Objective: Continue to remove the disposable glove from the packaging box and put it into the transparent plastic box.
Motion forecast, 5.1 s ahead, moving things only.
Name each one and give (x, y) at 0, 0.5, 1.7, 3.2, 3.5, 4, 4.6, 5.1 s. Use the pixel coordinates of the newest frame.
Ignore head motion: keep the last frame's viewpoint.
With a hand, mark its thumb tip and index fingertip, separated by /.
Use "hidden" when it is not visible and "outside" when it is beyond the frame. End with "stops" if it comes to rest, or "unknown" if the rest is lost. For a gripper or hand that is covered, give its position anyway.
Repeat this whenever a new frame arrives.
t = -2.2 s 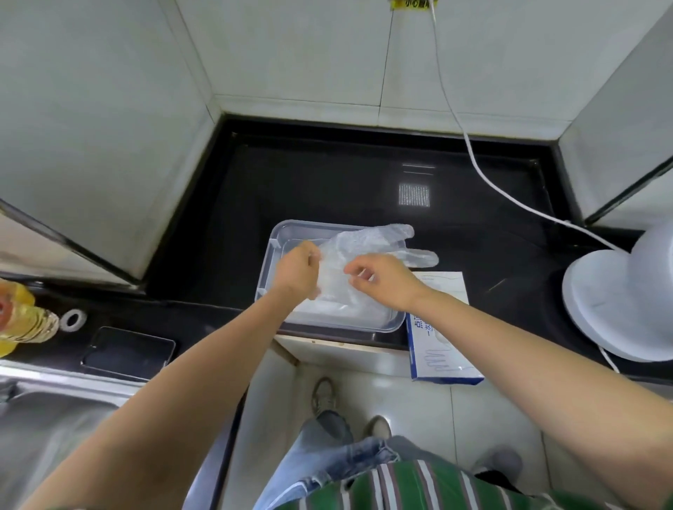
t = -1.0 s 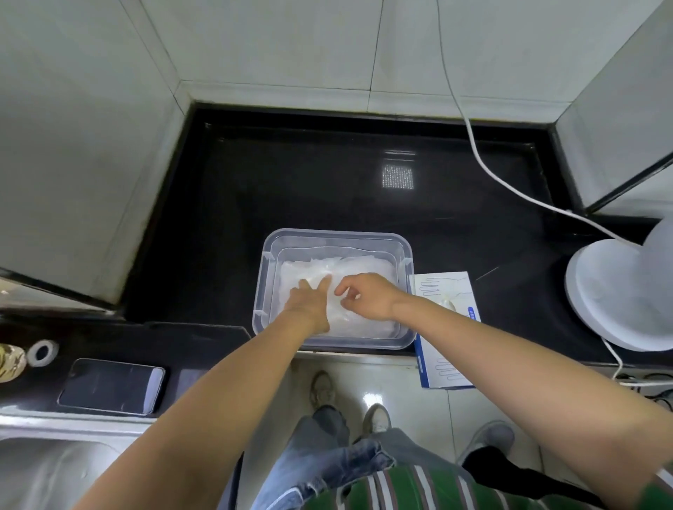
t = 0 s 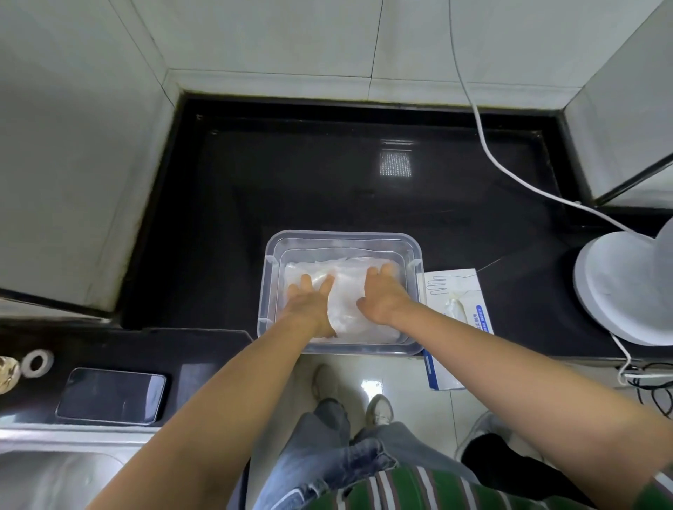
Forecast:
clear disposable glove: hidden hidden (559, 408) (522, 376) (422, 354) (388, 326) (352, 327) (342, 307)
left hand: (336, 335)/(332, 275) (341, 328)/(326, 277) (455, 355)/(440, 307) (397, 278)/(395, 271) (349, 268)/(346, 267) (335, 255)/(324, 259) (299, 292)/(297, 256) (319, 295)/(322, 271)
right hand: (358, 296)/(369, 265) (356, 308)/(350, 310) (464, 321)/(461, 330) (423, 274)/(417, 278) (393, 266)/(386, 247) (390, 255)/(386, 268) (342, 287)/(328, 287) (347, 317)/(340, 290)

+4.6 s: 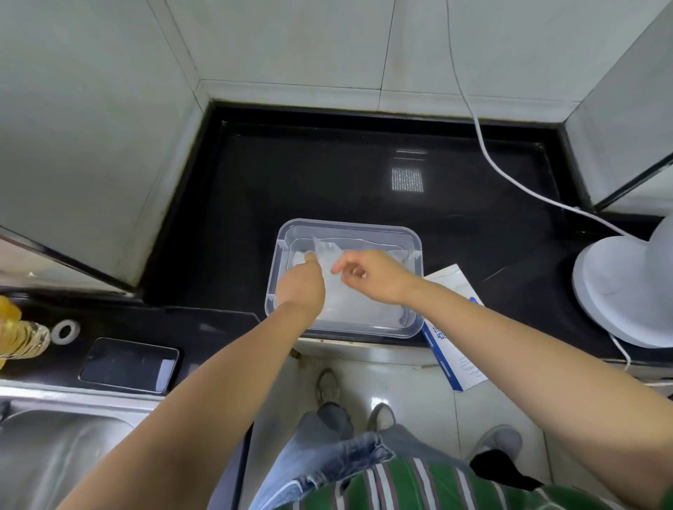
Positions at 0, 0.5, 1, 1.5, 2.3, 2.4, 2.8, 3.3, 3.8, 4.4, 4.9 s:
transparent plastic box: (346, 277) (346, 277) (346, 277) (346, 277) (338, 275) (338, 275) (328, 272) (282, 242) stops
white and blue glove packaging box: (459, 327) (459, 327) (459, 327) (459, 327) (459, 327) (461, 327) (454, 324) (428, 313) (396, 297) (381, 276) (381, 299)
clear disposable glove: (347, 282) (340, 271) (341, 264) (345, 261) (368, 309) (368, 309) (368, 309) (368, 309) (368, 309) (368, 309) hidden
left hand: (306, 277)/(305, 245) (324, 282)/(328, 260) (336, 284)/(331, 265) (336, 319)/(331, 260) (421, 299)/(391, 300) (425, 313)/(394, 297) (408, 303)/(386, 289) (422, 315)/(403, 282) (377, 290)/(360, 268) (369, 301)/(378, 290) (367, 313)/(357, 270)
right hand: (345, 270)/(332, 271) (349, 304)/(344, 281) (350, 300)/(349, 263) (356, 318)/(346, 312) (423, 301)/(416, 313) (421, 300)/(402, 284) (440, 342)/(449, 331) (415, 321)/(401, 306) (386, 307)/(377, 292) (383, 286)/(373, 276) (376, 299)/(371, 275)

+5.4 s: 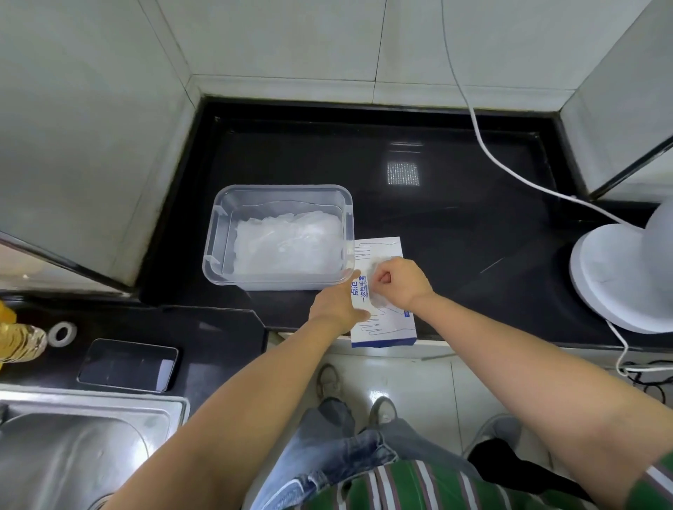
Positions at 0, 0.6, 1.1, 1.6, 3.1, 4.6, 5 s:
clear disposable glove: (376, 284) (388, 238) (381, 197) (340, 211) (291, 245) (296, 265) (296, 265)
left hand: (368, 312)/(356, 268) (367, 308)/(360, 269) (333, 214)/(343, 229) (321, 221)/(332, 221) (293, 269)/(294, 274) (317, 224)/(320, 237) (390, 311)/(380, 289)
right hand: (380, 281)/(376, 288) (418, 223)/(420, 228) (388, 215)/(377, 212) (348, 226)/(337, 226) (309, 268)/(307, 275) (362, 205)/(351, 216) (391, 290)/(378, 278)

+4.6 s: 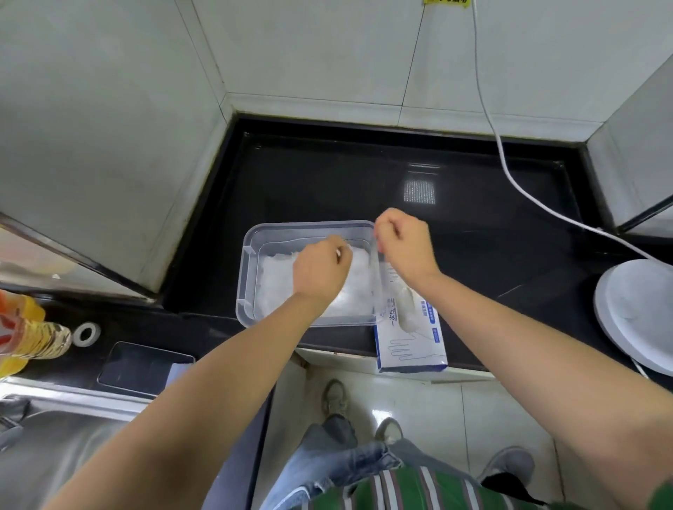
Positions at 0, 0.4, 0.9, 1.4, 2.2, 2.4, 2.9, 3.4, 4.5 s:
clear disposable glove: hidden hidden (407, 317) (408, 319) (406, 262) (375, 257) (336, 252) (315, 273) (318, 282)
left hand: (341, 244)/(342, 257) (408, 335)/(398, 312) (399, 351)/(394, 310) (397, 357)/(391, 300) (376, 234)/(372, 255) (357, 248)/(361, 255) (293, 244)/(300, 258) (288, 261)/(275, 240) (311, 305)/(306, 265)
right hand: (386, 228)/(375, 239) (410, 314)/(396, 300) (407, 321)/(404, 307) (409, 316)/(404, 321) (430, 242)/(417, 247) (401, 235)/(391, 248) (380, 235)/(374, 223) (331, 291)/(319, 277) (331, 269)/(326, 256)

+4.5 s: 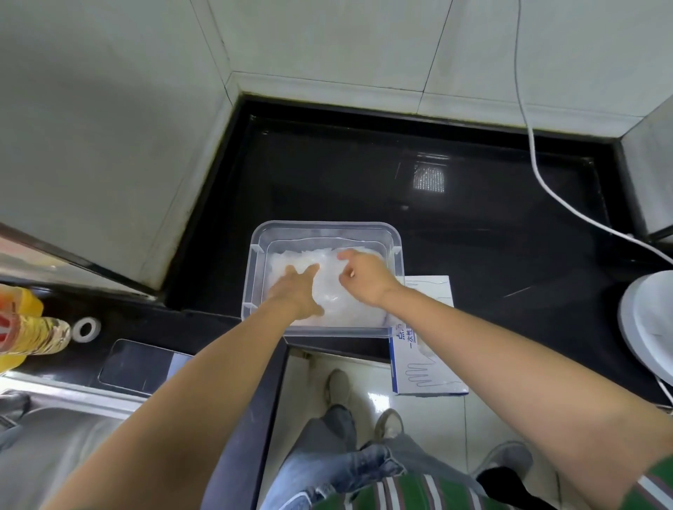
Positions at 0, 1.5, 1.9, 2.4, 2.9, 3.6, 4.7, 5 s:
clear disposable glove: hidden (448, 322) (460, 281) (374, 279) (345, 284) (336, 305) (326, 281) (329, 281)
left hand: (320, 308)/(315, 264) (423, 368)/(415, 316) (424, 285)/(413, 279) (350, 261)/(353, 260) (328, 253)/(327, 253) (339, 261)/(337, 264) (305, 264)/(294, 243) (316, 272)/(320, 255)
right hand: (342, 272)/(337, 256) (466, 279)/(449, 288) (472, 260)/(451, 260) (401, 261)/(399, 271) (368, 281)/(367, 242) (334, 298)/(343, 247) (328, 301)/(321, 282) (331, 301)/(333, 282)

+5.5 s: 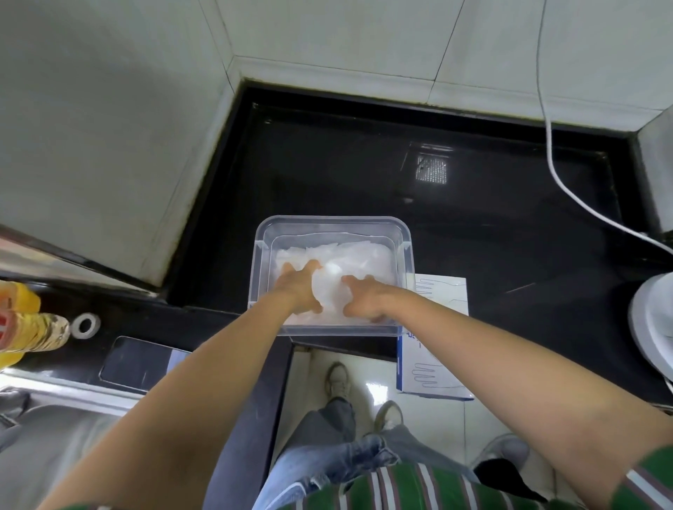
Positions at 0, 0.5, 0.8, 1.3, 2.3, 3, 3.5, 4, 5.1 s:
clear disposable glove: hidden hidden hidden (440, 343) (465, 257) (356, 280) (347, 275) (333, 278) (335, 287)
left hand: (319, 307)/(319, 264) (365, 255)/(361, 271) (443, 330)/(441, 328) (416, 365)/(413, 330) (389, 262)/(393, 267) (305, 244)/(312, 261) (314, 250)/(315, 255) (298, 270)/(296, 241) (370, 255)/(371, 263)
right hand: (344, 307)/(342, 276) (398, 235)/(390, 247) (439, 308)/(439, 322) (445, 343)/(441, 345) (450, 255)/(450, 261) (441, 212)/(423, 208) (350, 277)/(355, 244) (335, 296)/(335, 261) (418, 240)/(405, 249)

